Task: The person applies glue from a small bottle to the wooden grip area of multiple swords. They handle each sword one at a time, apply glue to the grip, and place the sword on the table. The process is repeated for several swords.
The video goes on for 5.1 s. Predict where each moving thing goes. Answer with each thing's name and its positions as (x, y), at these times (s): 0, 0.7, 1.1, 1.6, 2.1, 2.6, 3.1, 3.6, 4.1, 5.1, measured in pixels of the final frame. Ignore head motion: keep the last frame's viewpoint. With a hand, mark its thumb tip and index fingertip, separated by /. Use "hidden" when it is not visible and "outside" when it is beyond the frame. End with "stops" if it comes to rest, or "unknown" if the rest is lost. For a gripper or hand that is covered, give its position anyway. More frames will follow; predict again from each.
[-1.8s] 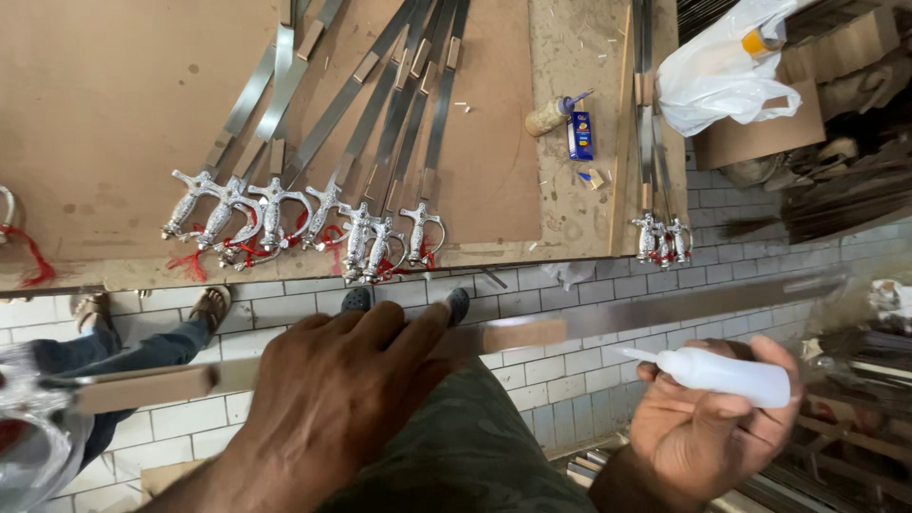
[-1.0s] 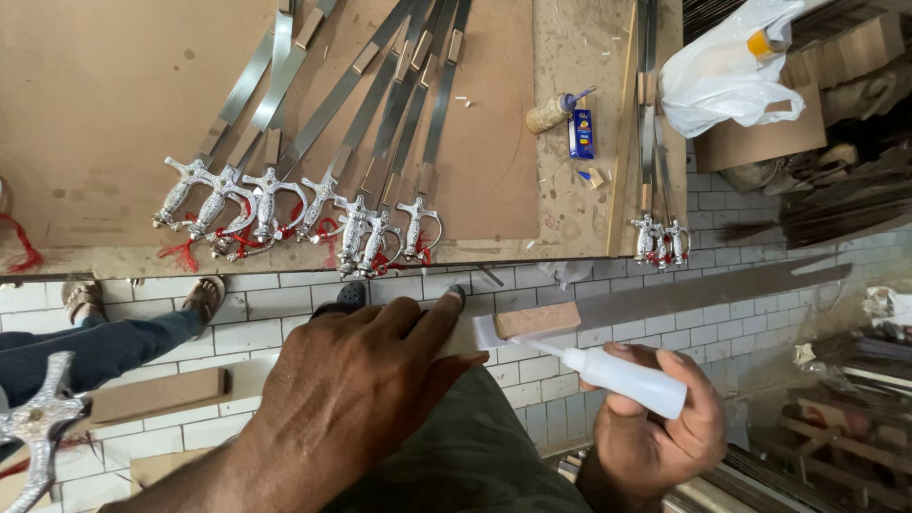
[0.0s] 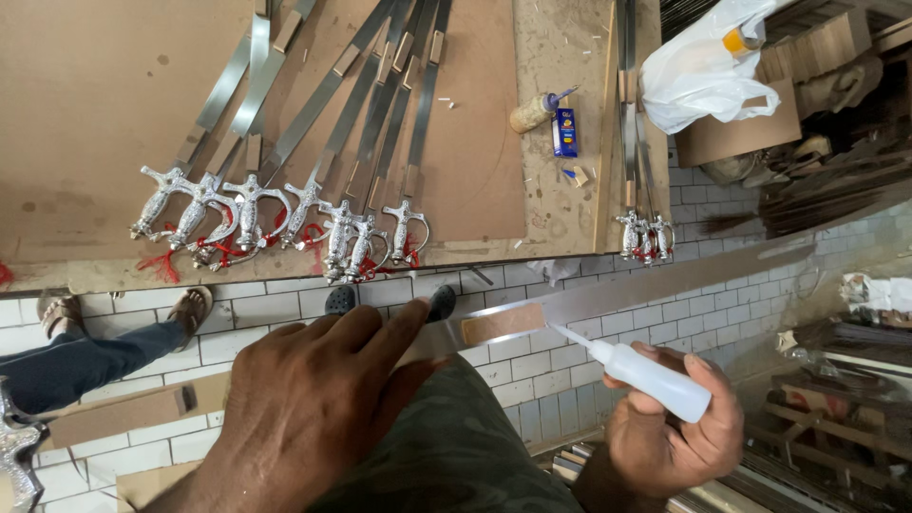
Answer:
small white glue bottle: (651, 380) (523, 417) (492, 411) (576, 345) (703, 324) (857, 343) (902, 364) (902, 340) (819, 230) (674, 302)
silver-hilted sword with wooden blocks: (370, 353) (346, 362) (346, 358) (347, 283) (294, 133) (322, 97) stops
silver-hilted sword with wooden blocks: (628, 128) (628, 128) (628, 128) (628, 128) (628, 128) (628, 128) (629, 133) (652, 133) (721, 106) (668, 149)
left hand: (429, 372)/(423, 303) (423, 350)/(412, 297) (402, 347)/(411, 286) (401, 264)/(387, 261) (326, 105)/(324, 115) (547, 156)/(547, 126) (648, 215)/(624, 192) (660, 211)/(654, 205) (749, 258)/(730, 231) (479, 386)/(490, 347)
right hand: (649, 387)/(691, 364) (498, 428)/(537, 432) (484, 433)/(471, 426) (572, 340)/(602, 313) (704, 337)/(710, 324) (874, 355)/(862, 344) outside/(907, 367) outside/(901, 339) (834, 250)/(817, 228) (696, 329)/(705, 261)

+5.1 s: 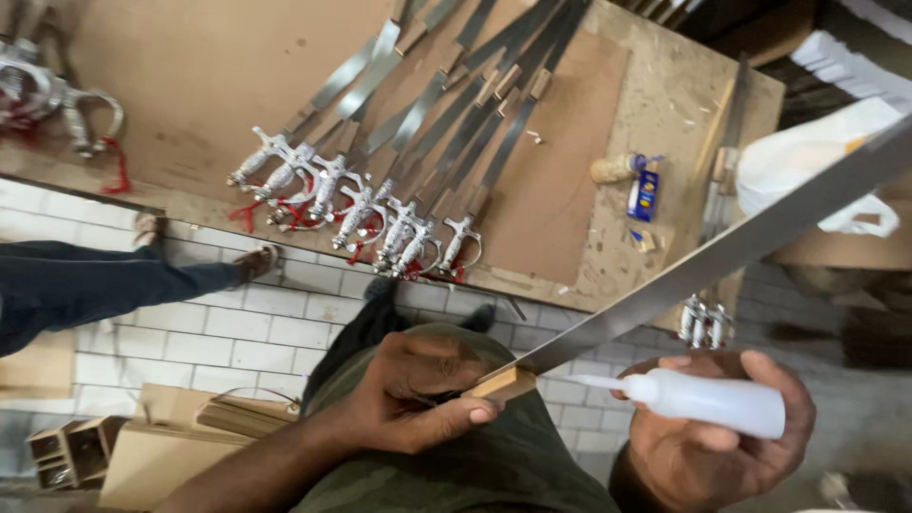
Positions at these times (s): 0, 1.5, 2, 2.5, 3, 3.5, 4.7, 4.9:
small white glue bottle: (705, 400) (614, 486) (695, 454) (631, 405) (602, 410) (674, 409) (572, 487) (588, 494)
silver-hilted sword with wooden blocks: (741, 245) (685, 265) (651, 263) (599, 288) (628, 301) (661, 304) (527, 186) (524, 186)
left hand: (484, 416)/(505, 382) (409, 416)/(421, 389) (411, 438)/(454, 393) (407, 442)/(457, 400) (412, 459)/(480, 388) (415, 465)/(481, 404) (478, 454)/(504, 328) (474, 452)/(498, 327)
right hand: (721, 435)/(752, 369) (695, 484)/(624, 436) (696, 484)/(762, 436) (645, 437)/(684, 363) (609, 426)/(659, 364) (684, 407)/(746, 370) outside/(593, 456) outside/(609, 454)

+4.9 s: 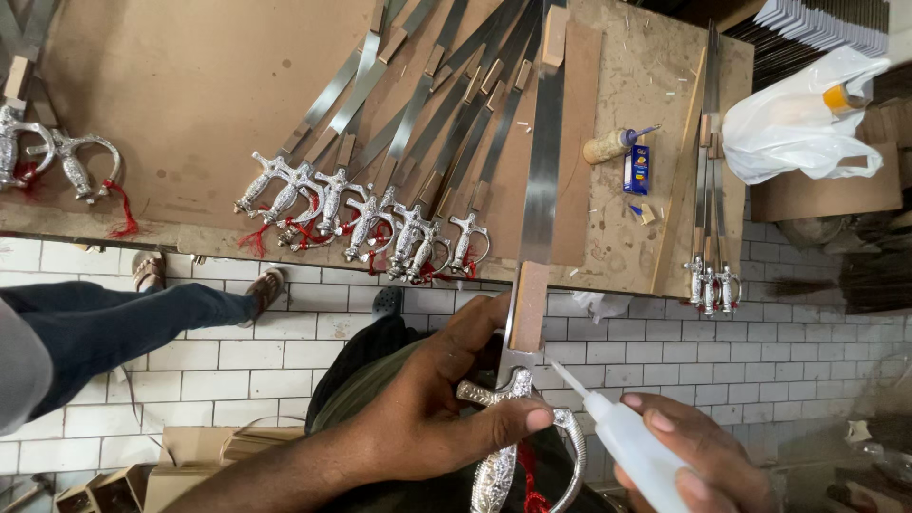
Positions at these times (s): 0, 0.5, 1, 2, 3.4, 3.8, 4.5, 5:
small white glue bottle: (641, 456) (702, 386) (695, 382) (664, 365) (752, 306) (636, 259) (839, 336) outside
silver-hilted sword with wooden blocks: (544, 164) (581, 163) (613, 192) (663, 242) (674, 213) (616, 244) (611, 306) (687, 362)
left hand: (541, 419)/(541, 300) (468, 312)/(490, 323) (478, 319)/(478, 355) (518, 347)/(553, 360) (503, 359)/(521, 327) (477, 352)/(456, 320) (618, 319)/(589, 313) (723, 369)/(704, 355)
right hand: (698, 470)/(654, 415) (711, 397)/(751, 372) (711, 409)/(729, 360) (676, 381)/(713, 322) (779, 336)/(750, 296) (658, 276)/(634, 240) (870, 356)/(834, 323) outside

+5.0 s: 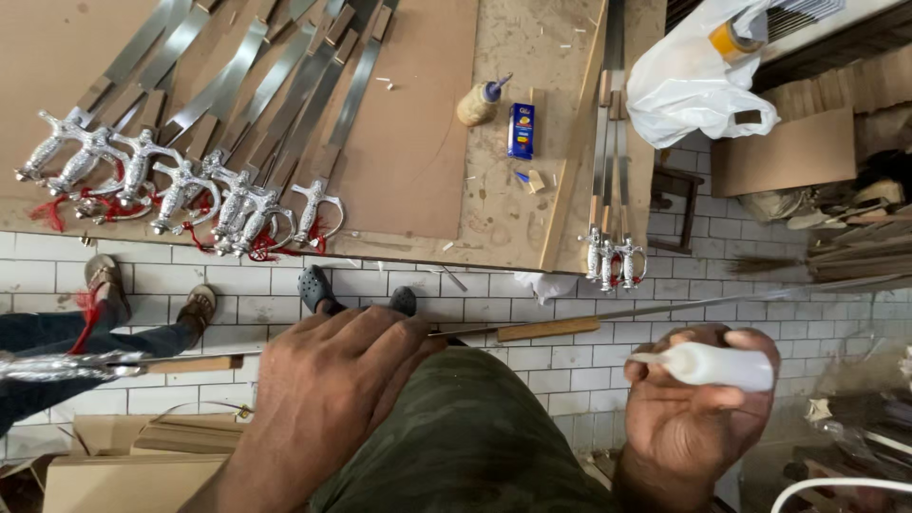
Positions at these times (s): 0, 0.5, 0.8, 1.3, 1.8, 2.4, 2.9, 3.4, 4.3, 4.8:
small white glue bottle: (717, 366) (717, 328) (669, 290) (642, 305) (605, 352) (638, 338) (590, 348) (669, 348) (585, 361) (670, 325)
silver-hilted sword with wooden blocks: (385, 342) (403, 346) (400, 363) (343, 378) (313, 402) (318, 392) (319, 387) (340, 379) (337, 402) (347, 405)
left hand: (433, 350)/(412, 333) (467, 354)/(426, 356) (448, 365)/(431, 344) (409, 370)/(407, 350) (405, 386)/(395, 367) (396, 385)/(385, 360) (408, 376)/(389, 373) (420, 372)/(406, 314) (430, 385)/(394, 359) (410, 398)/(394, 339)
right hand: (734, 396)/(725, 348) (723, 350)/(715, 316) (690, 330)/(652, 303) (665, 337)/(652, 296) (617, 379)/(628, 324) (635, 349)/(673, 297) (592, 363)/(618, 307) (676, 374)/(707, 306) (578, 372)/(612, 325) (682, 357)/(676, 307)

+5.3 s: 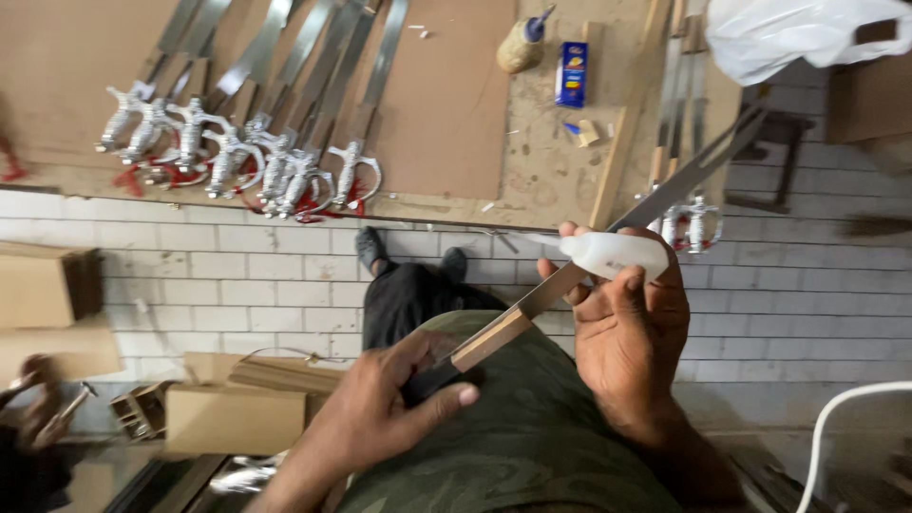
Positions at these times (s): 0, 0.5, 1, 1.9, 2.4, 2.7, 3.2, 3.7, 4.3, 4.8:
small white glue bottle: (614, 254) (504, 253) (391, 201) outside outside outside outside (73, 310) (152, 309) (126, 317)
silver-hilted sword with wooden blocks: (449, 370) (408, 366) (322, 358) outside outside outside outside outside (13, 305) outside
left hand: (464, 393)/(452, 340) (424, 353)/(439, 367) (312, 353)/(344, 362) outside outside outside outside outside outside outside
right hand: (632, 274)/(627, 236) (523, 271)/(518, 231) (408, 222)/(410, 175) outside outside outside outside/(3, 143) (63, 341)/(84, 277) (183, 318)/(129, 316) (143, 330)/(109, 305)

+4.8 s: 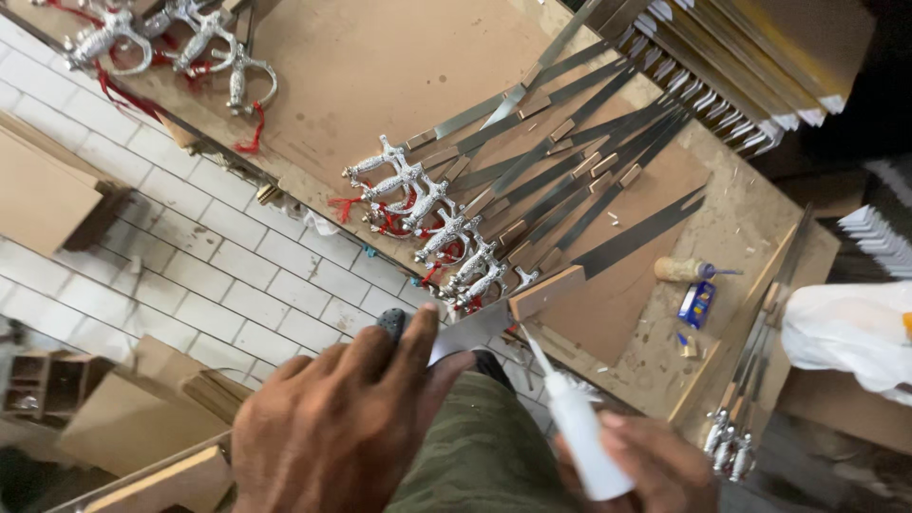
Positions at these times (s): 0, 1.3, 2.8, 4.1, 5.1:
small white glue bottle: (586, 433) (679, 409) outside outside outside
silver-hilted sword with wooden blocks: (420, 356) (322, 263) (502, 152) stops
silver-hilted sword with wooden blocks: (754, 339) (754, 339) (739, 334) (826, 345) outside
left hand: (455, 372)/(419, 321) (394, 273)/(376, 239) (734, 435)/(719, 393) (772, 479)/(751, 460) outside/(668, 504)
right hand: (570, 442)/(612, 429) (675, 426)/(689, 408) outside outside outside

